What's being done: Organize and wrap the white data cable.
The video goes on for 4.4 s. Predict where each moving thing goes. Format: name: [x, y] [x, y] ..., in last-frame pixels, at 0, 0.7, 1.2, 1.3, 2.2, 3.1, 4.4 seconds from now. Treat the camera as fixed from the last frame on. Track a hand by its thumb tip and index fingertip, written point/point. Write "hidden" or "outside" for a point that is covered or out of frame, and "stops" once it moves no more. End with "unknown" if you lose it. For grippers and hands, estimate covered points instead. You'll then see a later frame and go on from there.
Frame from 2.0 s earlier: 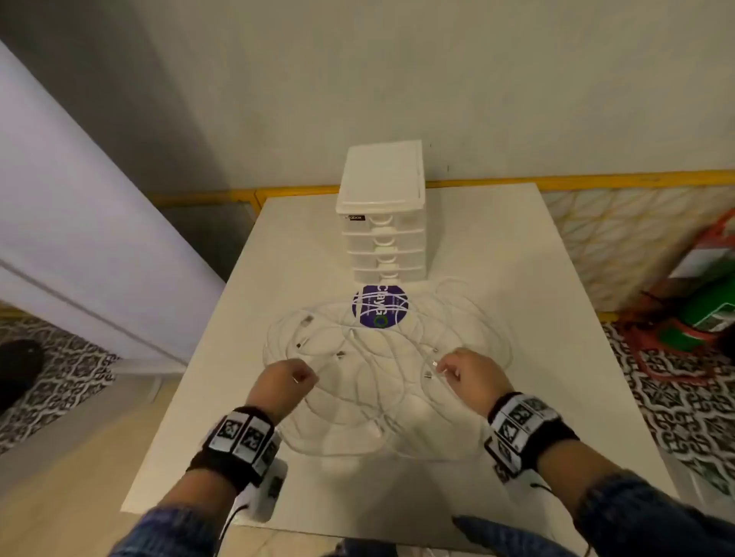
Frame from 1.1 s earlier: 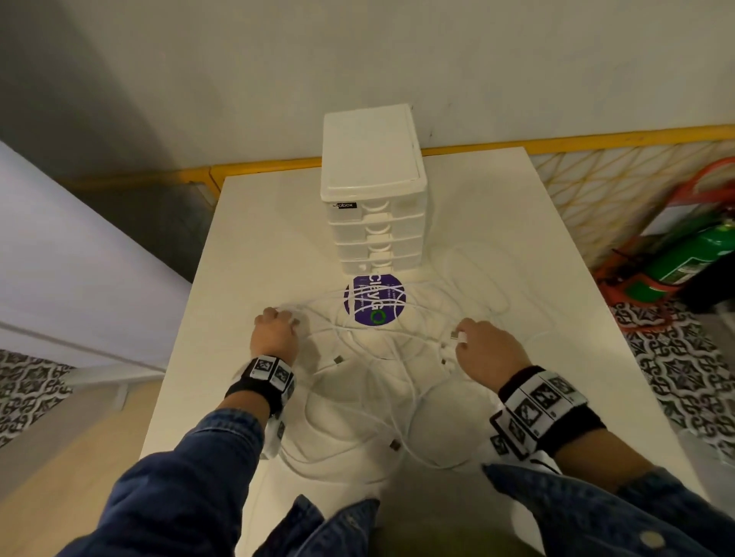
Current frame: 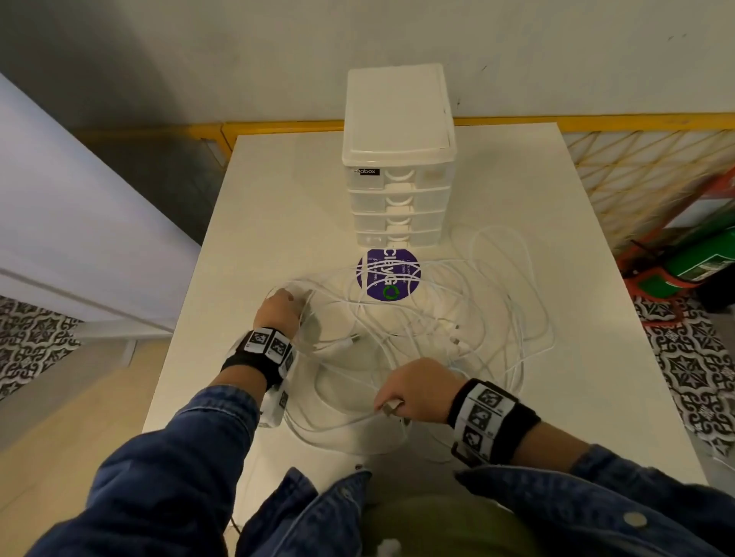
bunch of white data cables: [402, 339] [402, 336] [395, 338] [395, 340] [394, 341] [414, 322] [411, 302]
left hand: [297, 306]/[290, 302] [295, 296]/[297, 297] [359, 337]/[353, 331] [352, 343]/[348, 333] [315, 297]/[319, 291] [416, 221]/[418, 217] [403, 193]/[412, 201]
right hand: [387, 404]/[372, 405] [381, 389]/[362, 374] [390, 347]/[369, 347] [396, 343]/[370, 342] [398, 325]/[383, 288] [419, 241]/[412, 271] [408, 233]/[410, 243]

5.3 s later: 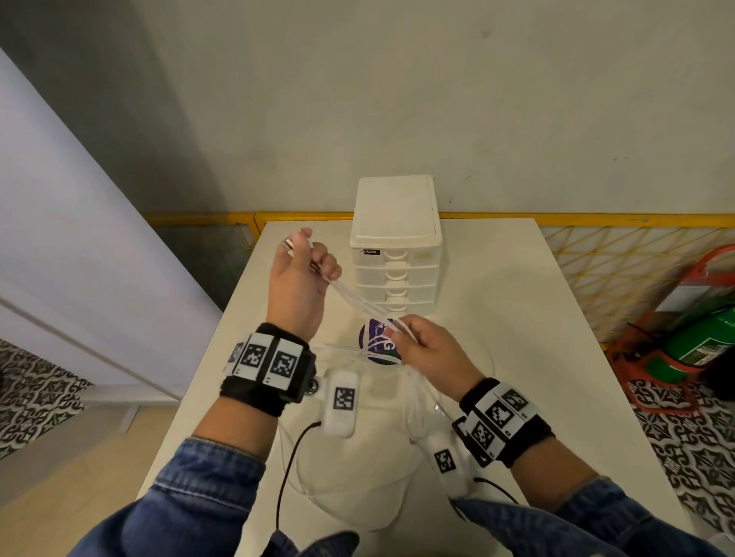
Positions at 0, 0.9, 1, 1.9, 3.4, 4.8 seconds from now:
bunch of white data cables: [385, 333] [397, 336] [398, 330] [402, 304] [403, 315] [390, 299]
left hand: [298, 233]/[314, 235] [383, 311]/[363, 339] [381, 299]/[365, 328] [380, 265]/[376, 300] [394, 278]/[391, 317] [364, 251]/[359, 285]
right hand: [390, 331]/[384, 337] [408, 315]/[407, 322] [406, 324]/[403, 327] [398, 281]/[391, 282] [404, 288]/[405, 296] [395, 275]/[392, 270]

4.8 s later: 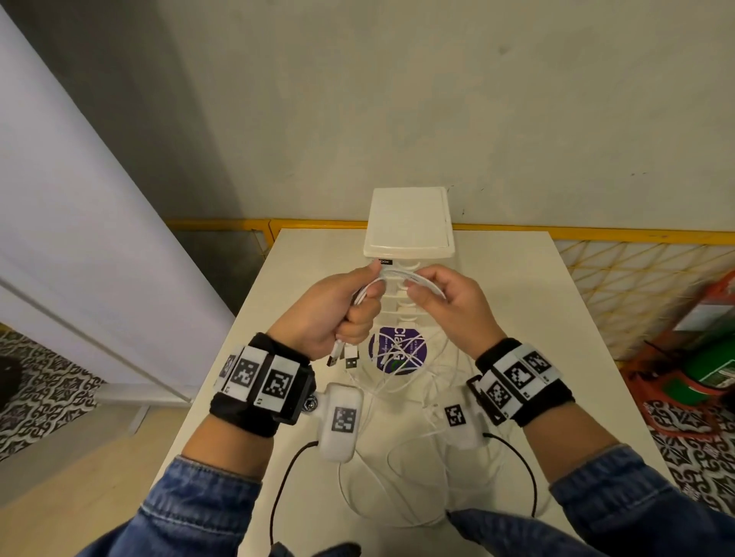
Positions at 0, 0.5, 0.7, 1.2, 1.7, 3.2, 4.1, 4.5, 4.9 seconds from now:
bunch of white data cables: [402, 310] [387, 308] [369, 297] [375, 317] [393, 297] [401, 332] [392, 298] [371, 295] [377, 289]
left hand: [377, 262]/[372, 296] [346, 207]/[361, 233] [308, 185]/[330, 202] [371, 275]/[367, 301] [388, 254]/[400, 290] [431, 357]/[404, 352] [383, 246]/[381, 288] [330, 232]/[336, 269] [353, 241]/[353, 277]
right hand: [407, 287]/[404, 281] [397, 304]/[385, 288] [381, 326]/[364, 318] [394, 310]/[383, 321] [413, 294]/[402, 268] [399, 313]/[408, 292] [415, 316]/[407, 303] [437, 333]/[431, 332] [452, 334]/[466, 298]

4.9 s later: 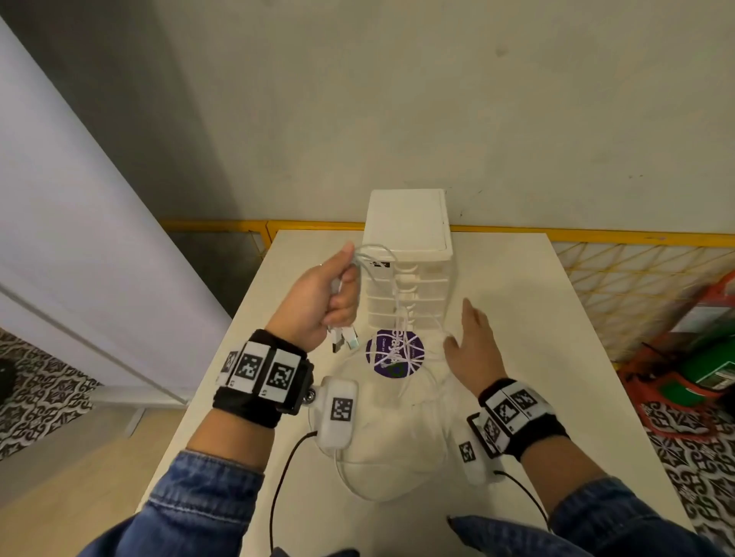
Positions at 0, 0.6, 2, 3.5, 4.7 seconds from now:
bunch of white data cables: [373, 293] [383, 282] [358, 299] [382, 299] [392, 301]
left hand: [348, 245]/[348, 282] [356, 224]/[364, 271] [399, 298]/[370, 316] [389, 276]/[380, 311] [409, 305]/[389, 332]
right hand: [449, 337]/[463, 301] [405, 303]/[392, 311] [374, 345]/[385, 350] [426, 316]/[421, 324] [444, 261]/[432, 256]

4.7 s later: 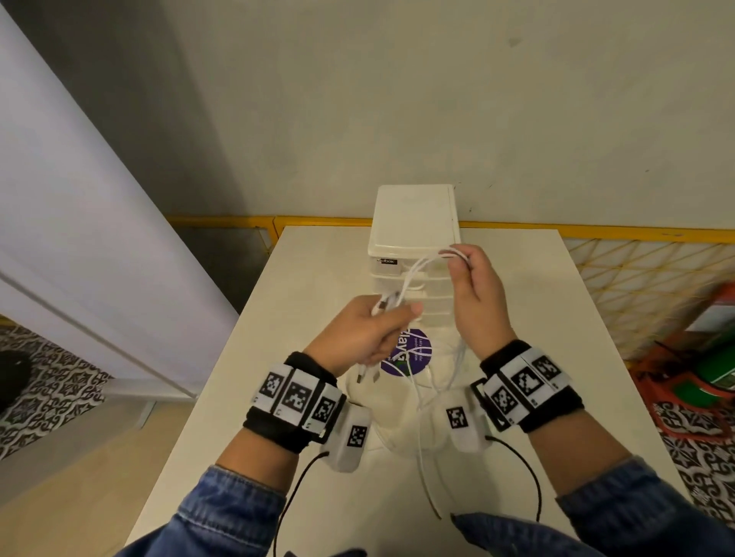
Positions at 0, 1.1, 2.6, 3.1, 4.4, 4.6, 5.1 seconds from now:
bunch of white data cables: [400, 301] [327, 275] [289, 282] [388, 322] [352, 312] [385, 341] [394, 339]
left hand: [417, 305]/[396, 333] [358, 248]/[358, 268] [254, 234]/[268, 274] [387, 282]/[400, 339] [385, 305]/[373, 327] [395, 309]/[405, 351] [401, 301]/[397, 336]
right hand: [454, 260]/[441, 255] [390, 366]/[379, 359] [447, 391]/[450, 386] [408, 300]/[390, 281] [379, 350]/[379, 354] [393, 331]/[398, 327] [421, 321]/[419, 343]

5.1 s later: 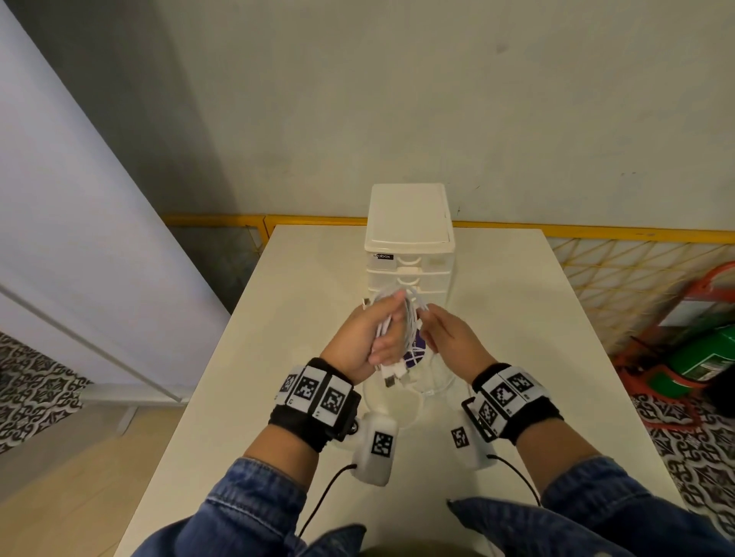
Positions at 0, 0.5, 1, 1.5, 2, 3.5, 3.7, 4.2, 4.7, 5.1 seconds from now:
bunch of white data cables: [396, 327] [328, 287] [307, 276] [388, 334] [317, 288] [386, 293] [384, 297] [367, 291] [357, 284] [325, 276]
left hand: [404, 290]/[401, 323] [321, 245]/[316, 264] [352, 265]/[334, 267] [409, 355]/[391, 354] [342, 270]/[326, 287] [376, 245]/[398, 272] [386, 259]/[398, 275] [368, 241]/[378, 257] [370, 257]/[374, 237] [345, 262]/[329, 227]
right hand: [420, 311]/[419, 332] [398, 366]/[389, 351] [371, 370]/[364, 364] [406, 332]/[405, 329] [466, 350]/[454, 331] [419, 306]/[405, 306] [415, 321]/[407, 313] [390, 364]/[381, 363] [384, 384]/[374, 375] [371, 365]/[365, 353]

